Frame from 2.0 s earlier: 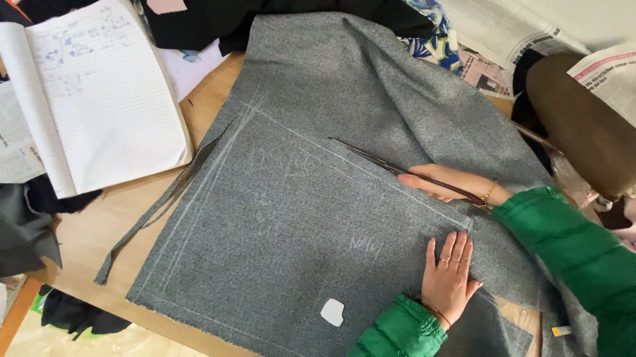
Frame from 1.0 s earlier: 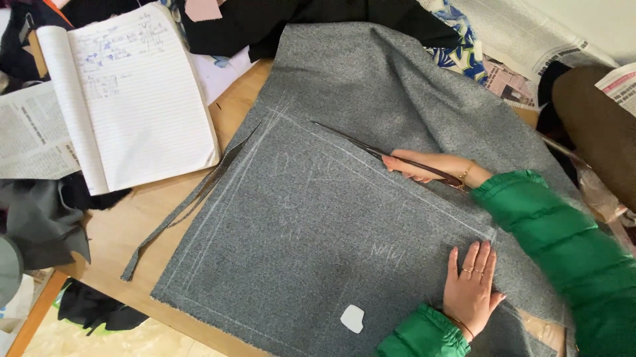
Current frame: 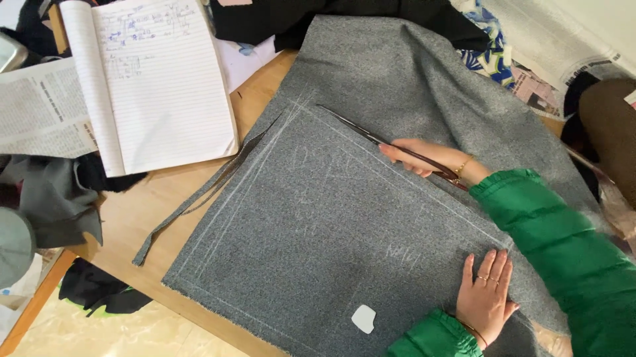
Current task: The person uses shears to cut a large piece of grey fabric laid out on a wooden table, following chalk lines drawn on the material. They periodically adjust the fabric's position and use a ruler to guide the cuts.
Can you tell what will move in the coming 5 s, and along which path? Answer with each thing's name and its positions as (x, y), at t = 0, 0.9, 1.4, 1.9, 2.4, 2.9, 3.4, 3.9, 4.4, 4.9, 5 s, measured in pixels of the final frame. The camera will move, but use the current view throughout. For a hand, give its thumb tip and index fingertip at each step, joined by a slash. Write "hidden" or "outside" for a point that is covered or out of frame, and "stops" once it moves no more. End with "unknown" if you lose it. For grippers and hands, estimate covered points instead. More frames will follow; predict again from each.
large shears with dark red handles: (390, 146) (364, 130) (357, 127) (347, 123) (381, 149) (552, 332) (451, 352) (242, 217) (217, 166) (243, 139) (248, 139)
tapered grey fabric strip: (214, 185) (214, 185) (214, 185) (214, 185) (214, 185) (214, 185) (214, 185) (242, 171) (222, 175) stops
left hand: (520, 308)/(511, 261) (521, 309)/(510, 266) (520, 305)/(508, 274) (515, 302)/(504, 306) (544, 330)/(548, 300) outside/(518, 338) (272, 165)/(279, 148) (271, 131)/(278, 118) (272, 118)/(273, 109) (276, 122)/(277, 117) (275, 121)/(277, 116)
right hand: (379, 147)/(396, 162) (356, 128)/(366, 144) (341, 127)/(365, 137) (334, 127)/(359, 132) (377, 146)/(377, 155) outside/(526, 327) outside/(437, 344) (253, 220)/(237, 208) (224, 157)/(206, 175) (234, 129)/(238, 145) (239, 131)/(243, 146)

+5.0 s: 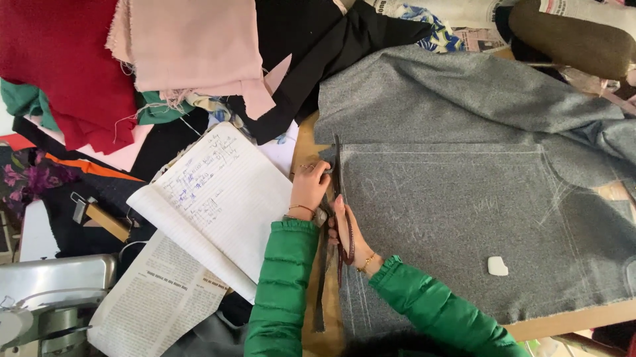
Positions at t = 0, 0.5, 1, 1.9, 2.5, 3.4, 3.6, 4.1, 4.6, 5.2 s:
large shears with dark red handles: (338, 198) (340, 196) (341, 203) (339, 187) (337, 188) (479, 274) (502, 270) (515, 150) (489, 111) (491, 114)
tapered grey fabric strip: (324, 238) (324, 238) (325, 232) (326, 234) (323, 235) (311, 176) stops
left hand: (327, 173)/(328, 169) (330, 177)/(331, 171) (332, 147)/(329, 154) (331, 150)/(323, 144) (330, 150)/(322, 144) (369, 164)/(350, 143) (346, 150)/(324, 137) (404, 294)/(370, 289) (363, 315)/(355, 330) (383, 354)/outside
right hand: (338, 196)/(329, 207) (339, 193)/(328, 207) (342, 201)/(329, 213) (340, 180)/(331, 197) (337, 185)/(332, 205) (480, 293)/(465, 283) (507, 291)/(492, 278) (527, 170)/(522, 154) (510, 126)/(500, 104) (499, 275)/(486, 258)

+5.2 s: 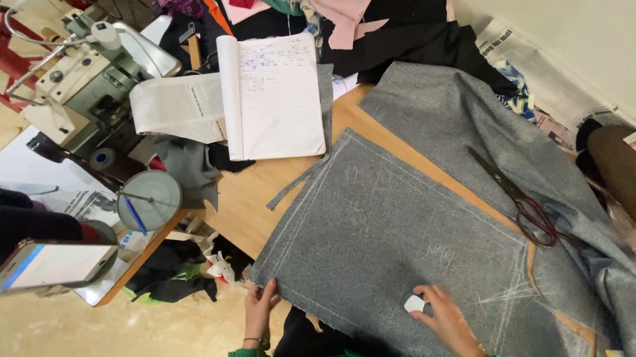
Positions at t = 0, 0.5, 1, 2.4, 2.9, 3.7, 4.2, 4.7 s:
large shears with dark red handles: (513, 192) (513, 192) (513, 192) (513, 192) (508, 195) (606, 305) outside outside
grey fabric panel with chalk lines: (405, 256) (413, 259) (394, 263) (403, 233) (398, 234) stops
white tailor's chalk: (414, 304) (437, 290) (443, 274) stops
left hand: (273, 279)/(267, 290) (255, 263)/(253, 254) (322, 184)/(308, 173) (417, 354)/(443, 328) outside outside outside outside
right hand: (412, 314)/(414, 294) (433, 292)/(437, 285) (518, 272)/(538, 271) outside (547, 240)/(552, 226) (615, 338)/(615, 321) outside outside

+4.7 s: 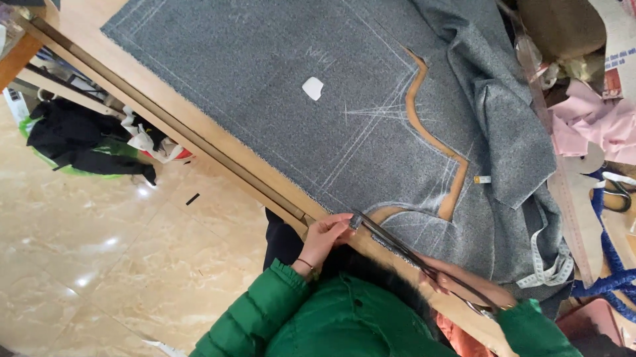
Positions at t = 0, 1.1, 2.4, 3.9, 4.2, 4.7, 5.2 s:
large shears with dark red handles: (419, 264) (395, 249) (351, 211) (324, 190) (325, 189) (305, 179) (300, 171)
thin frayed grey fabric strip: (355, 222) (354, 225) (346, 230) (311, 195) (307, 194) (297, 189) (285, 185)
left hand: (346, 222)/(353, 217) (349, 223)/(352, 221) (350, 231)/(350, 224) (290, 174)/(284, 178) (281, 173)/(275, 176) (272, 162)/(267, 166) (269, 162)/(264, 167)
right hand: (435, 273)/(409, 253) (396, 258)/(384, 250) (358, 223)/(357, 225) (316, 197)/(329, 191) (324, 194)/(333, 205) (301, 179)/(313, 193) (296, 174)/(306, 189)

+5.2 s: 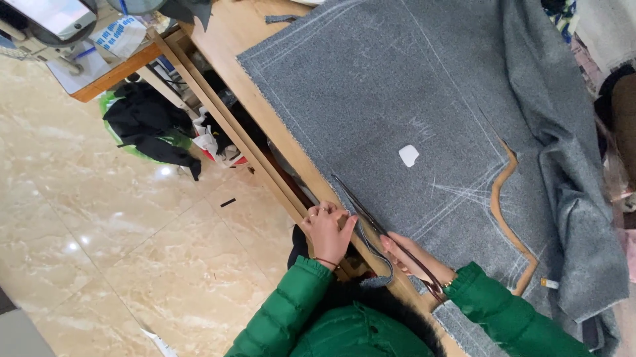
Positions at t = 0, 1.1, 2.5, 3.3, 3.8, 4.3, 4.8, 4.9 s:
large shears with dark red handles: (382, 233) (346, 183) (310, 134) (296, 116) (284, 102) (275, 93) (271, 90) (271, 89)
thin frayed grey fabric strip: (366, 243) (347, 217) (328, 196) (324, 192) (321, 187) stops
left hand: (356, 217)/(347, 218) (351, 220)/(342, 222) (344, 229)/(331, 229) stops
right hand: (382, 238)/(385, 252) (350, 186)/(354, 203) (308, 134)/(321, 154) (288, 113)/(305, 131) (277, 96)/(292, 118) (267, 88)/(285, 112) (262, 82)/(281, 106) (262, 84)/(283, 106)

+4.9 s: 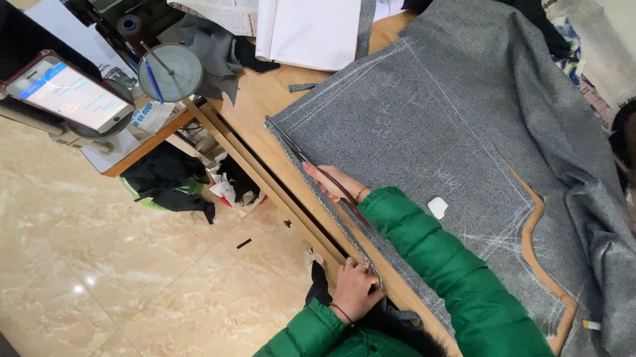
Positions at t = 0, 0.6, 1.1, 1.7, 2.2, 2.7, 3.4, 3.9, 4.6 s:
large shears with dark red handles: (310, 166) (347, 267) outside outside (376, 344) outside outside outside outside
thin frayed grey fabric strip: (355, 246) (331, 210) (234, 227) (232, 230) hidden hidden hidden hidden hidden
left hand: (386, 292)/(373, 293) (335, 275)/(336, 270) (221, 253)/(219, 259) (221, 210)/(219, 208) (262, 227)/(263, 226) (382, 306)/(394, 300) outside/(476, 355) outside/(460, 349) outside/(461, 348)
right hand: (303, 163)/(322, 179) (351, 270)/(359, 283) outside outside outside outside outside outside outside

